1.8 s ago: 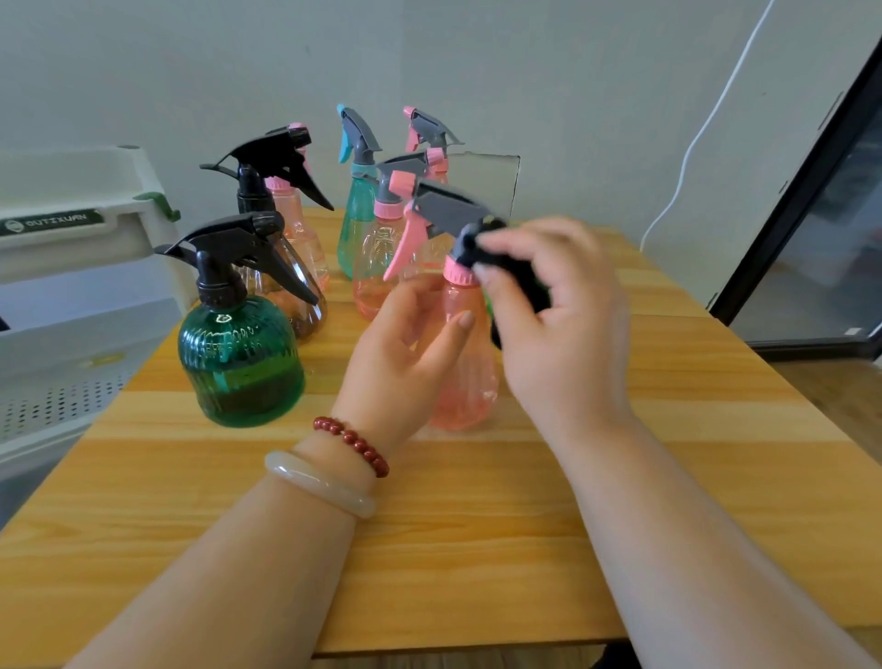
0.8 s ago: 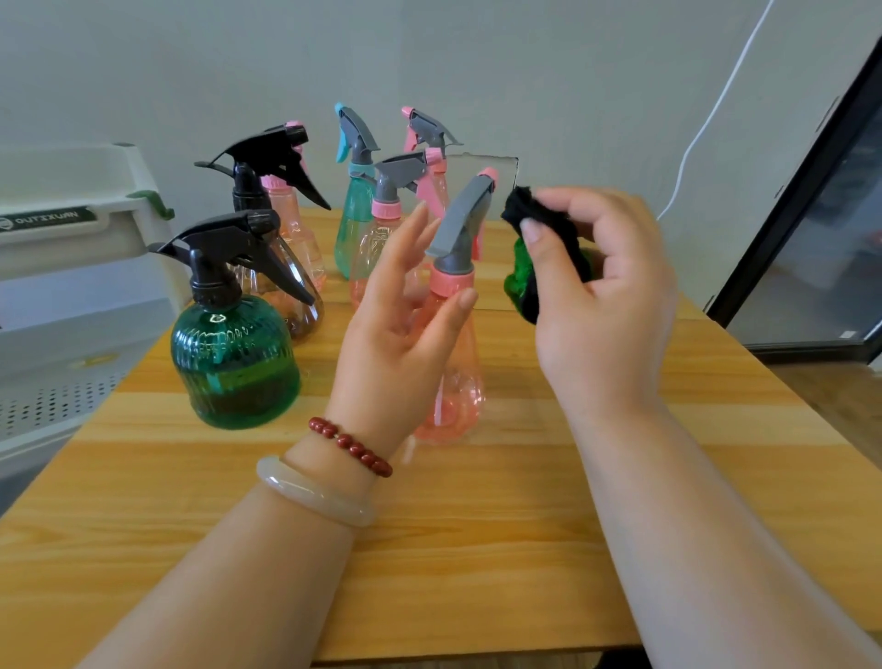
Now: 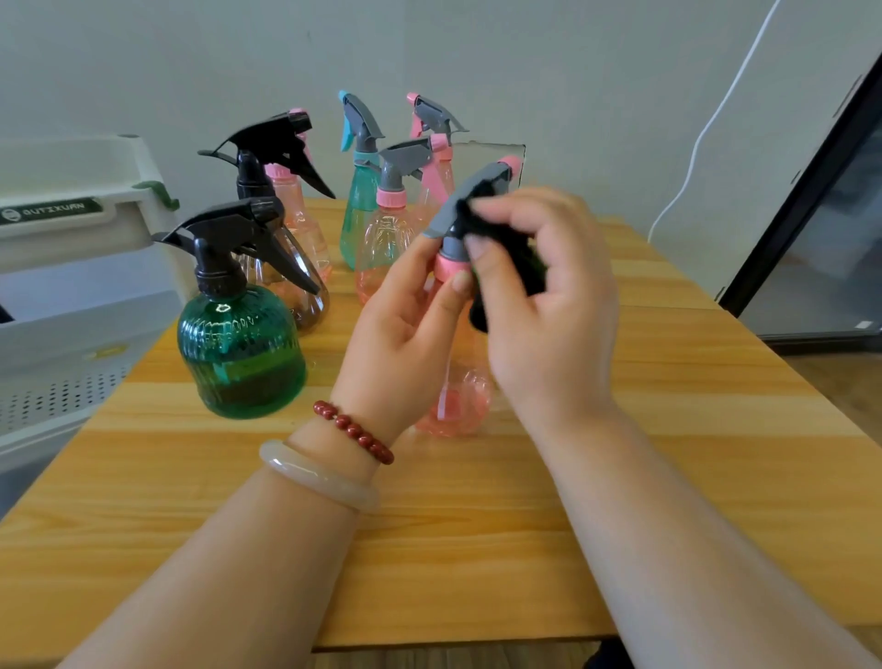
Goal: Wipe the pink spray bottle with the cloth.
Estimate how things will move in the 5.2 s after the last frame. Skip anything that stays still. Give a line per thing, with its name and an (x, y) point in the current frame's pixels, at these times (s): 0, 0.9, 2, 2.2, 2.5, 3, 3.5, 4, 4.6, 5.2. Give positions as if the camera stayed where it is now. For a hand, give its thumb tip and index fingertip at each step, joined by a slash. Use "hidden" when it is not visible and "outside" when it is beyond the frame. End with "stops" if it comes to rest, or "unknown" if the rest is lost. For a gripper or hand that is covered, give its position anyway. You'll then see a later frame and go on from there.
pink spray bottle with grey head: (463, 328) (458, 319) (438, 325) (448, 323) (443, 322) (444, 322) (455, 316) (447, 318) stops
black and green cloth: (507, 248) (498, 277) (541, 238) (525, 209) (537, 217) (500, 278) (491, 272) (472, 320) (474, 328) (470, 336)
left hand: (460, 273)/(470, 230) (456, 272)/(468, 221) (439, 253)/(439, 219) (446, 258)/(457, 257) (441, 253)/(452, 256) (438, 251)/(451, 259) (445, 282)/(458, 234) (429, 279)/(449, 234) (430, 282)/(446, 236) (430, 280)/(430, 230)
right hand: (487, 232)/(481, 206) (489, 262)/(481, 240) (562, 202)/(563, 181) (515, 195)/(513, 169) (524, 212)/(521, 195) (501, 233)/(500, 217) (487, 264)/(485, 245) (469, 287)/(469, 270) (467, 285)/(461, 278) (466, 287)/(469, 286)

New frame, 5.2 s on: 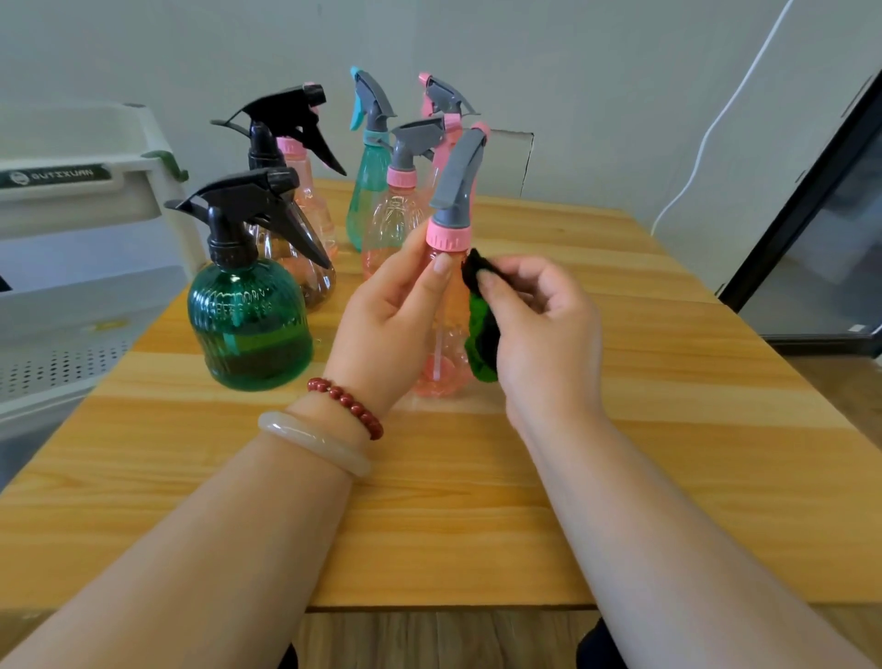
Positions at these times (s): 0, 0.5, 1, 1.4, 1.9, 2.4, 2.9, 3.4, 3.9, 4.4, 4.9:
pink spray bottle with grey head: (452, 297) (439, 279) (452, 297) (451, 297) (441, 274) (452, 296) (448, 270) (465, 297) (456, 301) (464, 281) (450, 269)
black and green cloth: (480, 314) (493, 281) (481, 319) (479, 322) (488, 316) (485, 325) (507, 294) (499, 314) (486, 315) (495, 300) (491, 281)
left hand: (443, 258)/(443, 209) (468, 274)/(463, 233) (440, 263)/(450, 235) (435, 261)/(451, 235) (464, 279)/(445, 245) (442, 270)/(435, 237) (462, 282)/(452, 241) (457, 275)/(453, 242) (445, 272)/(443, 242) (450, 272)/(440, 240) (456, 286)/(437, 240)
right hand: (477, 267)/(481, 265) (494, 240)/(496, 226) (476, 283)/(473, 271) (473, 283)/(468, 271) (483, 279)/(491, 265) (470, 289)/(467, 277) (494, 257)/(493, 235) (484, 275)/(483, 253) (476, 280)/(476, 264) (496, 262)/(497, 244) (488, 246)/(489, 225)

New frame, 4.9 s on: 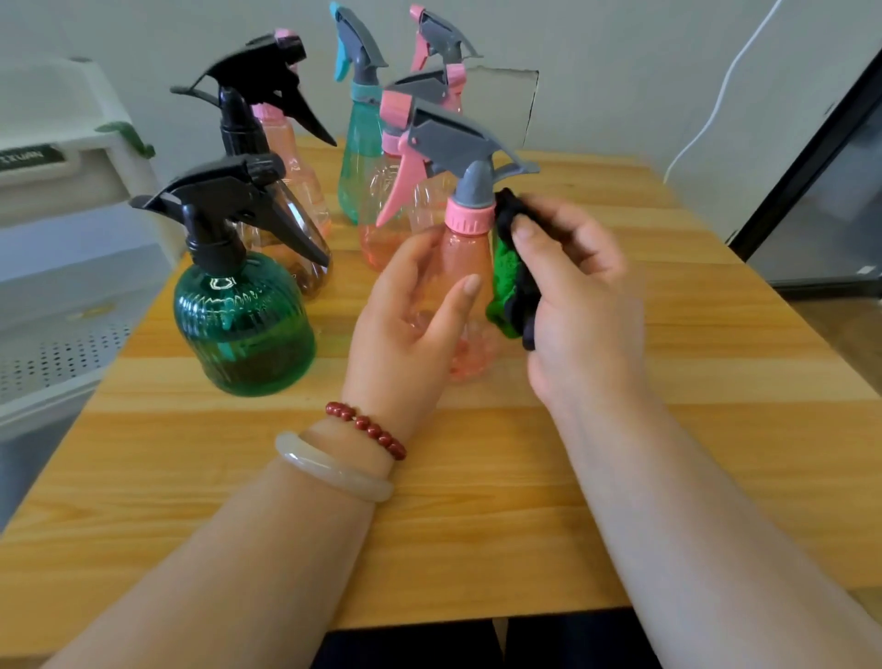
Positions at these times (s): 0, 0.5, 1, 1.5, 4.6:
pink spray bottle with grey head: (466, 259) (470, 267) (468, 267) (464, 273) (452, 240)
black and green cloth: (513, 273) (514, 285) (508, 313) (509, 323) (511, 264)
left hand: (473, 278)/(450, 227) (491, 285)/(449, 233) (471, 284)/(448, 229) (493, 298)/(449, 239) (479, 253)/(455, 221)
right hand: (508, 231)/(511, 210) (515, 241)/(518, 222) (500, 267)/(494, 256) (498, 273)/(491, 271) (491, 272)/(491, 243)

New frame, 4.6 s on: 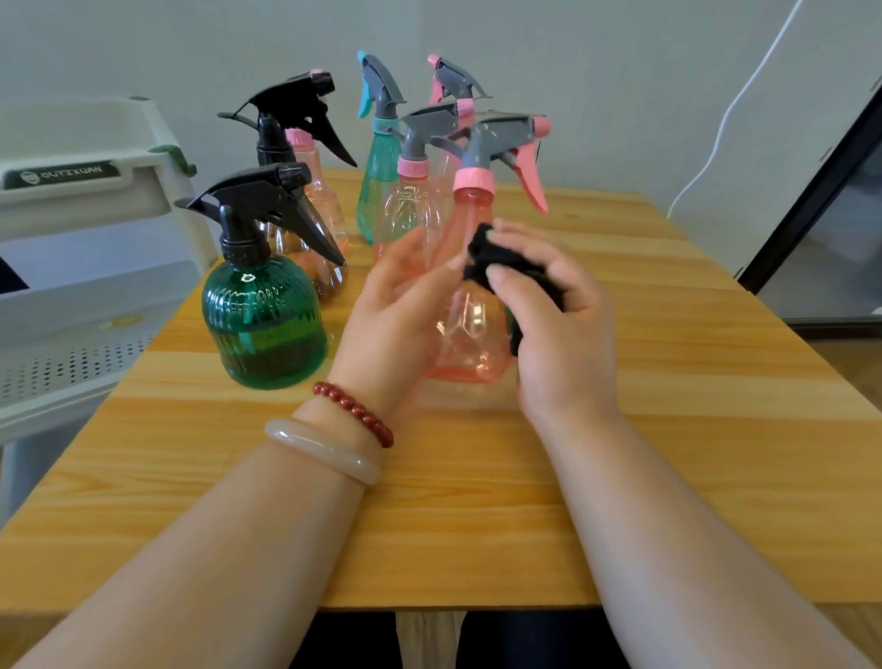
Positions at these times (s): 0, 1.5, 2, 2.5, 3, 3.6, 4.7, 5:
pink spray bottle with grey head: (455, 241) (494, 276) (512, 265) (501, 272) (497, 270) (522, 275) (447, 239) (440, 264)
black and green cloth: (507, 262) (537, 252) (557, 238) (533, 245) (531, 247) (552, 234) (487, 244) (488, 255)
left hand: (478, 249)/(459, 230) (521, 303)/(486, 246) (508, 298)/(496, 244) (496, 286)/(482, 245) (476, 274)/(478, 232) (511, 304)/(501, 253) (428, 247)/(432, 235) (486, 263)/(447, 230)
right hand: (490, 270)/(489, 242) (518, 257)/(523, 213) (537, 253)/(551, 227) (514, 256)/(519, 226) (519, 257)/(526, 230) (541, 242)/(547, 205) (483, 253)/(477, 206) (479, 266)/(480, 219)

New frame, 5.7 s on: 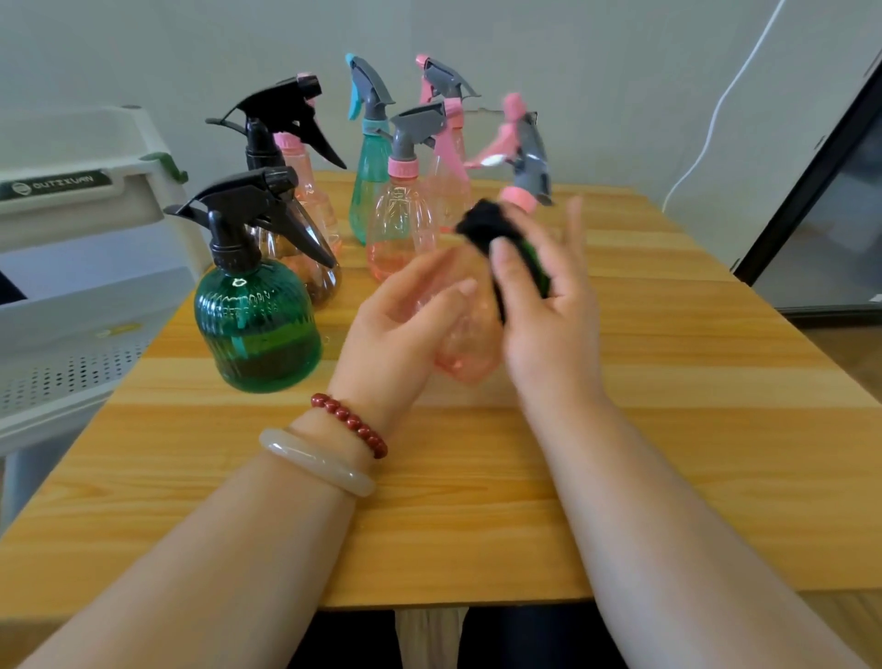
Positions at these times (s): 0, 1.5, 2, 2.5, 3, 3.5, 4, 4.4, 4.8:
pink spray bottle with grey head: (471, 265) (479, 263) (447, 266) (436, 213) (431, 230) (445, 222) (431, 217) (430, 216) (438, 195)
black and green cloth: (499, 232) (513, 228) (482, 242) (457, 254) (475, 239) (493, 270) (468, 262) (448, 272) (434, 280)
left hand: (476, 287)/(465, 251) (456, 278)/(461, 245) (429, 261)/(440, 237) (419, 250)/(423, 228) (427, 243)/(422, 208) (428, 236)/(421, 197) (415, 233)/(415, 195) (408, 246)/(405, 198) (420, 261)/(417, 213)
right hand: (485, 244)/(499, 201) (508, 234)/(506, 191) (483, 254)/(477, 219) (452, 270)/(447, 217) (483, 253)/(478, 211) (506, 259)/(495, 222) (471, 274)/(493, 208) (448, 275)/(460, 219) (441, 279)/(440, 227)

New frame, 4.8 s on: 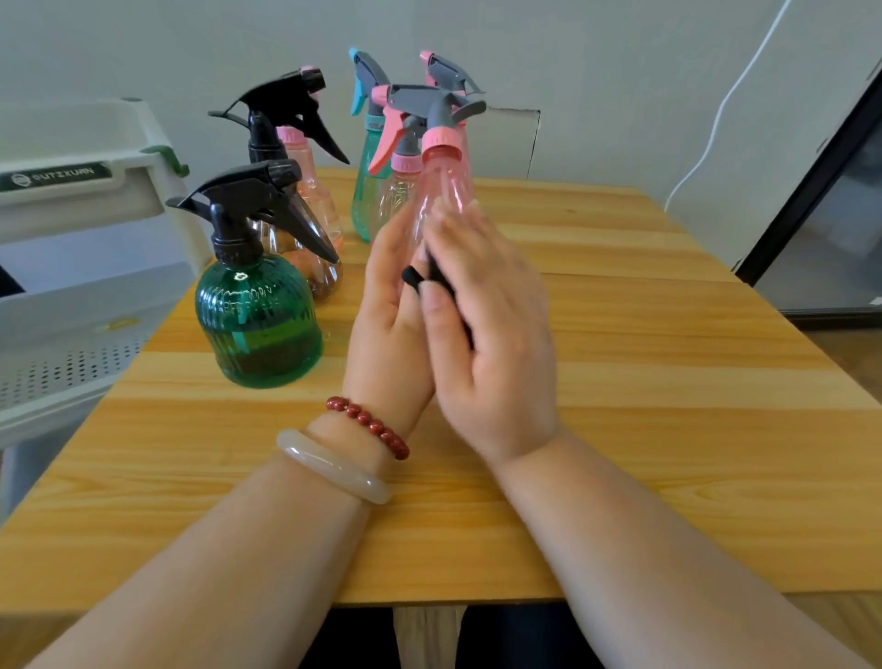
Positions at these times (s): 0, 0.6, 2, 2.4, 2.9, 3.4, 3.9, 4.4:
pink spray bottle with grey head: (441, 190) (452, 216) (435, 201) (442, 206) (431, 203) (452, 211) (439, 202) (452, 210)
black and green cloth: (436, 276) (491, 304) (461, 270) (471, 285) (458, 260) (489, 292) (472, 258) (487, 288)
left hand: (422, 257)/(419, 209) (419, 244)/(420, 206) (426, 254)/(439, 229) (427, 232)/(438, 220) (445, 246)/(426, 185) (451, 247)/(418, 195) (440, 247)/(419, 198) (442, 245)/(425, 202)
right hand: (443, 275)/(442, 222) (519, 251)/(498, 214) (459, 268)/(457, 218) (490, 255)/(484, 207) (467, 265)/(466, 209) (510, 247)/(502, 207) (477, 265)/(478, 215) (511, 249)/(506, 206)

